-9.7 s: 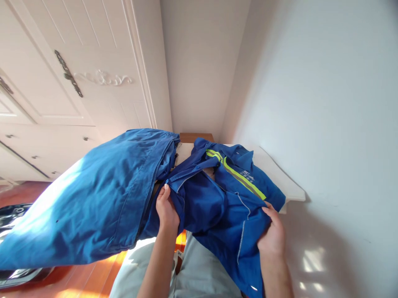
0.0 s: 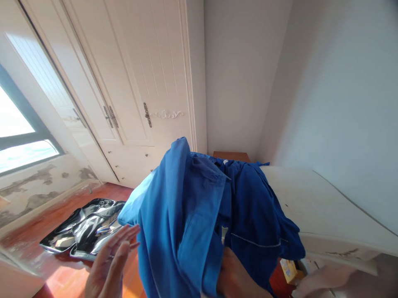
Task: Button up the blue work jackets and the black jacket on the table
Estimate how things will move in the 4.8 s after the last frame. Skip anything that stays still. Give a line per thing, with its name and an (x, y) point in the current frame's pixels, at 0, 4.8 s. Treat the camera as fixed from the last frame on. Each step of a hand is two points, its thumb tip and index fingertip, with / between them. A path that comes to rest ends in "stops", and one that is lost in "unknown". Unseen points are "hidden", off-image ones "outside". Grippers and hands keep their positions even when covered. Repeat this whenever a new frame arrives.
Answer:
left hand: (129, 246)/(131, 231) (195, 271)/(188, 231)

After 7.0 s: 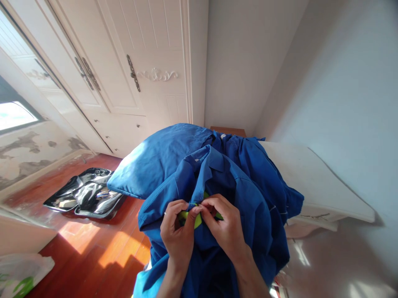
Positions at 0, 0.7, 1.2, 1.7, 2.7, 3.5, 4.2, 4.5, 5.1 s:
blue work jacket with reflective stripes: (208, 232) (209, 232) (209, 233) (207, 234) (205, 232) (205, 232) (199, 229) (198, 229) (207, 230)
left hand: (195, 207)/(189, 208) (200, 207)/(196, 205) (200, 206)/(203, 205) (204, 213)/(205, 210) (197, 209)/(201, 219) (203, 214)/(204, 217) (172, 209)/(181, 204) (160, 205)/(165, 197) (214, 210)/(201, 211)
right hand: (202, 206)/(201, 209) (208, 210)/(208, 214) (207, 211)/(209, 215) (203, 209)/(202, 209) (200, 210)/(199, 207) (199, 203)/(203, 209) (222, 188)/(222, 198) (244, 180)/(241, 190) (225, 159)/(226, 169)

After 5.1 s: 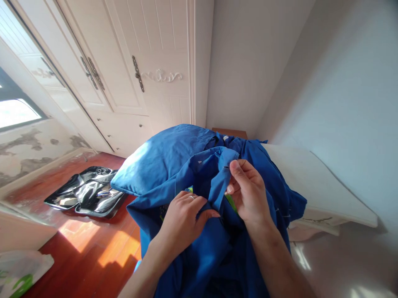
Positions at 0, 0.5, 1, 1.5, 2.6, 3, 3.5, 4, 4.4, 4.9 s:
left hand: (219, 211)/(205, 211) (212, 205)/(206, 219) (207, 213)/(210, 209) (209, 211)/(207, 208) (213, 215)/(211, 211) (215, 215)/(212, 211) (213, 209)/(208, 200) (219, 214)/(209, 203) (215, 207)/(206, 193) (221, 192)/(214, 185)
right hand: (232, 160)/(232, 170) (213, 209)/(215, 213) (218, 210)/(222, 218) (217, 214)/(216, 220) (221, 213)/(225, 226) (223, 216)/(232, 229) (222, 208)/(223, 216) (220, 209)/(220, 217) (217, 204)/(213, 204) (220, 185)/(219, 188)

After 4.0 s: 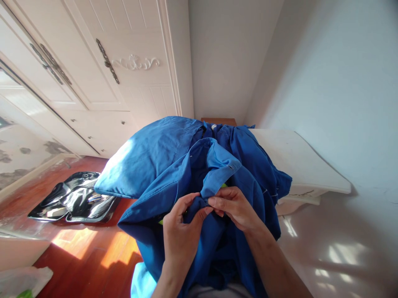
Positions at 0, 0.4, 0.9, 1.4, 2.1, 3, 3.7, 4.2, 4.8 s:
blue work jacket with reflective stripes: (206, 226) (206, 226) (207, 224) (207, 225) (203, 212) (206, 212) (206, 212) (206, 212) (203, 212)
left hand: (209, 205)/(199, 195) (205, 199)/(195, 186) (209, 183)/(202, 177) (204, 178)/(199, 172) (202, 156)/(197, 153) (209, 172)/(199, 163) (202, 171)/(188, 172) (202, 170)/(191, 169) (184, 169)/(174, 163)
right hand: (209, 200)/(210, 208) (206, 196)/(202, 196) (208, 177)/(208, 180) (206, 174)/(206, 179) (206, 158)/(209, 161) (205, 163)/(204, 166) (203, 165)/(205, 170) (204, 174)/(203, 169) (226, 162)/(226, 155)

